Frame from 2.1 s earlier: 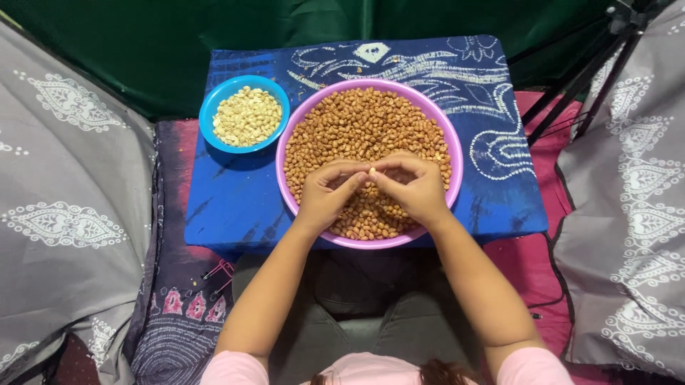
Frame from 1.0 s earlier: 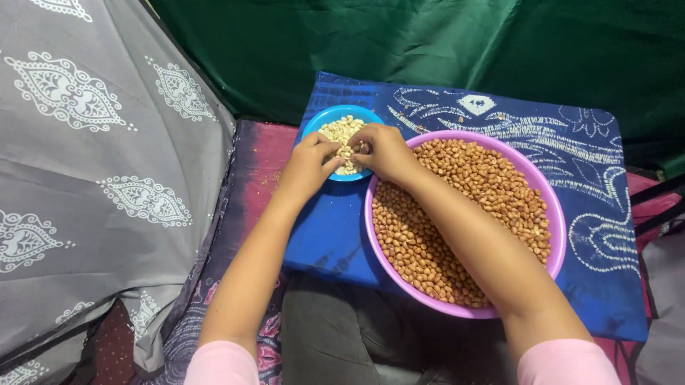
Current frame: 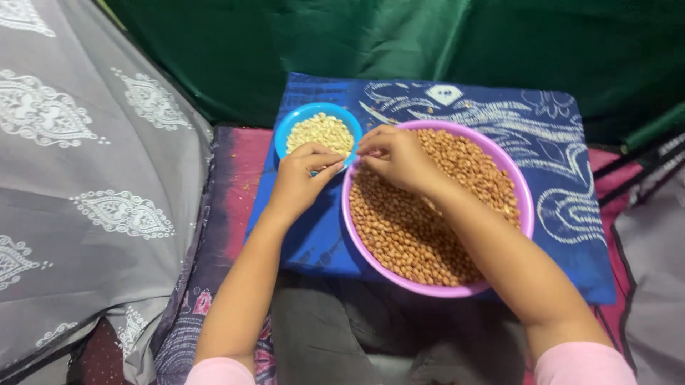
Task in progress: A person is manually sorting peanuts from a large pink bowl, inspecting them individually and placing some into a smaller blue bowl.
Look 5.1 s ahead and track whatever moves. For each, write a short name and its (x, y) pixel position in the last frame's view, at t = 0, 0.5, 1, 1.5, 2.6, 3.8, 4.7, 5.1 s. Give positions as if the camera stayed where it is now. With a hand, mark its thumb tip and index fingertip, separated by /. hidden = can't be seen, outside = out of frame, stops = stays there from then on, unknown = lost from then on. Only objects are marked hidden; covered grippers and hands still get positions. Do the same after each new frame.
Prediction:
left hand: (340, 168)/(344, 157) (434, 260)/(437, 253) (430, 236)/(436, 231) (396, 210)/(400, 202) (438, 240)/(442, 233) (436, 242)/(438, 237) stops
right hand: (365, 163)/(359, 155) (477, 244)/(474, 232) (456, 235)/(456, 229) (416, 208)/(411, 202) (439, 238)/(439, 230) (438, 241)/(439, 234) stops

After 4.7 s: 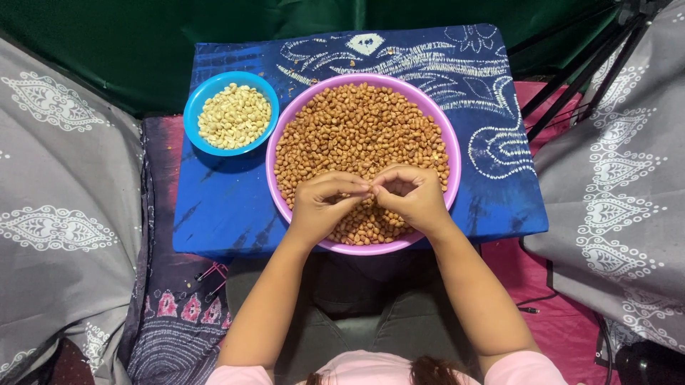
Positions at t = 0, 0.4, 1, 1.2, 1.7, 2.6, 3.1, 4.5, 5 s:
left hand: (366, 196)/(367, 190) (366, 194)/(366, 190) (366, 194)/(366, 191) (365, 195)/(365, 190) (366, 193)/(365, 187) (361, 193)/(363, 179) (359, 190)/(359, 166) (359, 193)/(359, 183) (358, 191)/(360, 180)
right hand: (374, 192)/(374, 188) (371, 193)/(372, 187) (371, 192)/(373, 187) (372, 192)/(373, 187) (373, 190)/(372, 182) (377, 186)/(372, 186) (373, 188)/(373, 189) (366, 189)/(389, 200) (371, 185)/(370, 184)

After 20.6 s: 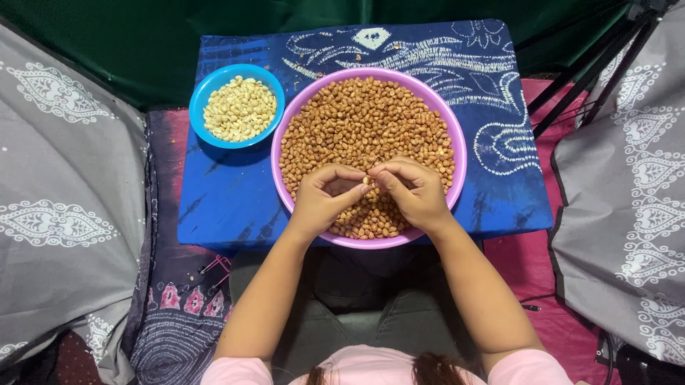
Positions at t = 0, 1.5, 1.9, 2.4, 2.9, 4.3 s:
right hand: (379, 171)/(370, 176) (373, 187)/(372, 184) stops

